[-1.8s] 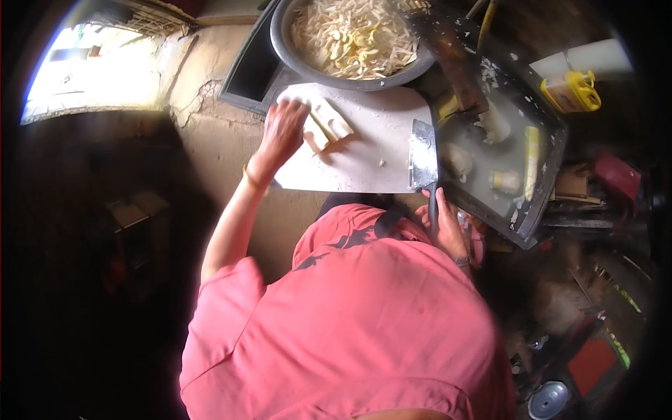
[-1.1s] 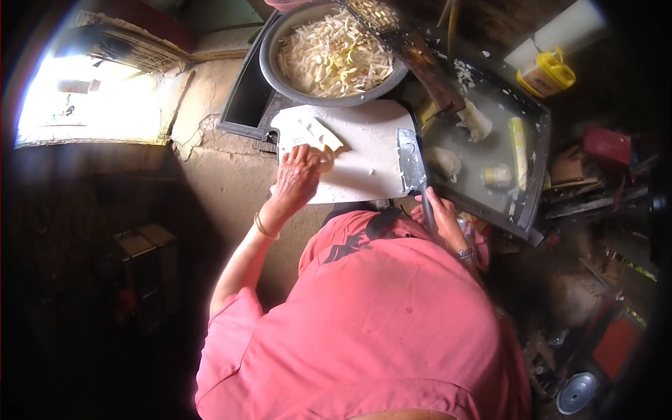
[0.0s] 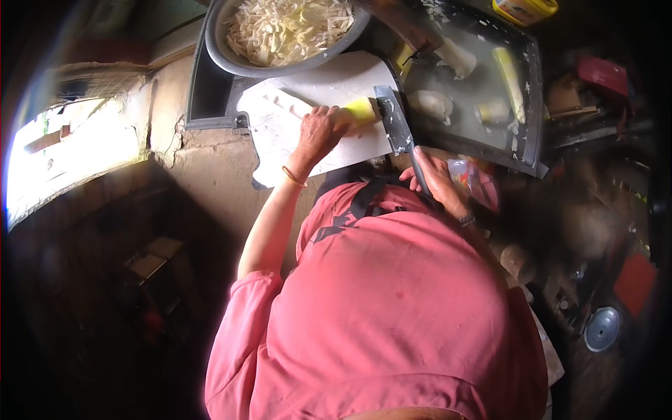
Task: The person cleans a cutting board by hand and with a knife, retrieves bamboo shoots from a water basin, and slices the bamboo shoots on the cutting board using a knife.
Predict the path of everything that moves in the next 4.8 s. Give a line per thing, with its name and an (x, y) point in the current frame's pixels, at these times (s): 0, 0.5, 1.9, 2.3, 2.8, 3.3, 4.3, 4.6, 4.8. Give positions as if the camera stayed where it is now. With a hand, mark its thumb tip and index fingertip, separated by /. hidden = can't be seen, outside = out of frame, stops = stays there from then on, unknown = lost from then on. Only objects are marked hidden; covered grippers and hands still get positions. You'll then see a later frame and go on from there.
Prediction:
cleaver with black handle: (397, 128) (389, 125) (380, 125) (375, 118) (369, 112) (388, 116) (376, 116) (370, 125) (372, 122)
left hand: (345, 125)/(340, 115) (350, 139)/(340, 121) (365, 130)/(357, 115) (364, 128)/(358, 109) (365, 127)/(358, 110) (365, 127)/(358, 113) (359, 133)/(352, 111) stops
right hand: (418, 147)/(408, 162) (413, 152)/(405, 159) (409, 154)/(409, 143) (399, 144)/(397, 154) (389, 141)/(386, 140) (400, 135)/(395, 149) (394, 141)/(388, 148) (397, 157)/(397, 151) (400, 148)/(400, 143)

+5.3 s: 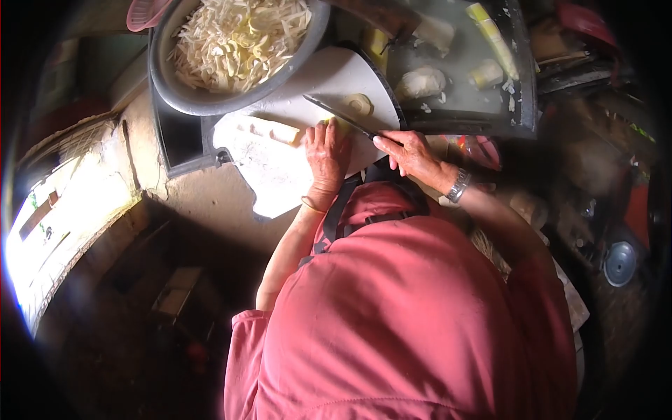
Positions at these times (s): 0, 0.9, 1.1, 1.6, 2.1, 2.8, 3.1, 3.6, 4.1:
cleaver with black handle: (348, 120) (351, 120) (358, 137) (342, 125) (356, 140) (358, 147) (343, 134) (355, 149) (329, 129)
yellowish bamboo shoot half: (333, 130) (339, 133) (337, 137) (339, 140) (337, 142) (335, 144) stops
left hand: (350, 138)/(334, 118) (348, 141)/(335, 121) (346, 143)/(335, 125) (345, 144)/(336, 125) (345, 144)/(336, 129) (343, 146)/(332, 130) stops
right hand: (377, 139)/(376, 150) (376, 135)/(378, 151) (399, 159)/(397, 169) (372, 143)/(373, 155) (392, 164)/(389, 170) (395, 170)/(394, 178) (375, 155)/(377, 165) (392, 172)/(391, 174) (360, 146)/(364, 157)

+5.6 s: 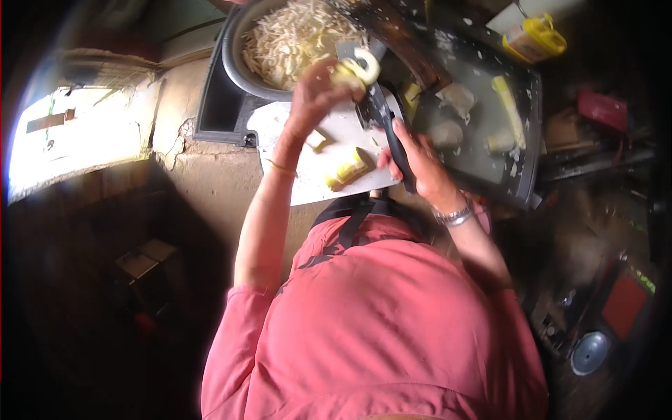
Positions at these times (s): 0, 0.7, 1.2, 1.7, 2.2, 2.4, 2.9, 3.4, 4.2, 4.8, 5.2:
cleaver with black handle: (373, 97) (391, 147) (378, 173) (371, 164) (373, 150) (365, 162) (352, 146) (368, 169) (344, 145) (363, 157) (363, 173)
bunch of bamboo shoot slices: (355, 72) (303, 63) stops
left hand: (354, 89)/(343, 64) (351, 165)/(343, 150) (352, 173)/(350, 155) (356, 172)/(355, 151) (357, 173)/(355, 152) (357, 172)/(354, 153) (356, 172)/(355, 153) (357, 171)/(352, 157) (354, 171)/(350, 154) (350, 180)/(343, 156) (351, 178)/(345, 164)
right hand: (398, 122)/(386, 147) (422, 172)/(409, 189) (405, 204)/(398, 202) (396, 192)/(392, 196) (388, 167)/(385, 181) (390, 190)/(389, 192) (370, 170)/(370, 175) (392, 196)/(391, 201) (361, 169)/(366, 182) (391, 183)/(390, 195) (389, 203)/(388, 194)

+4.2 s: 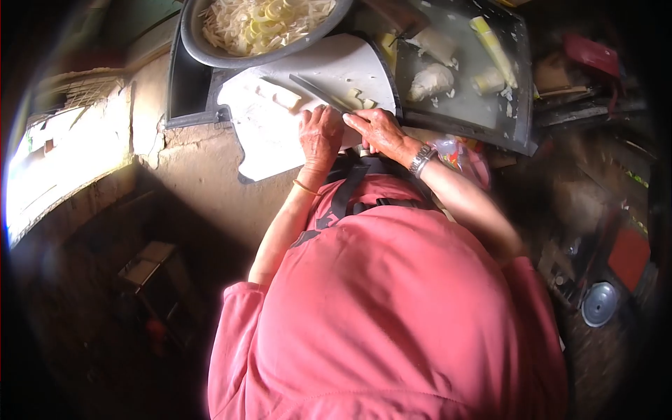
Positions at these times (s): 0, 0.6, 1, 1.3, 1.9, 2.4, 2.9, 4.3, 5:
cleaver with black handle: (323, 97) (346, 106) (349, 123) (343, 118) (333, 92) (345, 117) (348, 115) (329, 96) (336, 105)
left hand: (339, 125)/(332, 107) (336, 135)/(324, 110) (336, 133)/(328, 119) (337, 134)/(329, 111) (335, 129)/(328, 107) (338, 129)/(327, 113) (333, 130)/(327, 107) (332, 126)/(327, 105) (267, 102)/(278, 89)
right hand: (346, 120)/(353, 134) (381, 129)/(382, 143) (383, 151)/(380, 142) (370, 142)/(369, 141) (355, 112)/(356, 127) (377, 142)/(376, 145) (374, 141)/(373, 147) (351, 112)/(354, 131) (361, 123)/(360, 136)

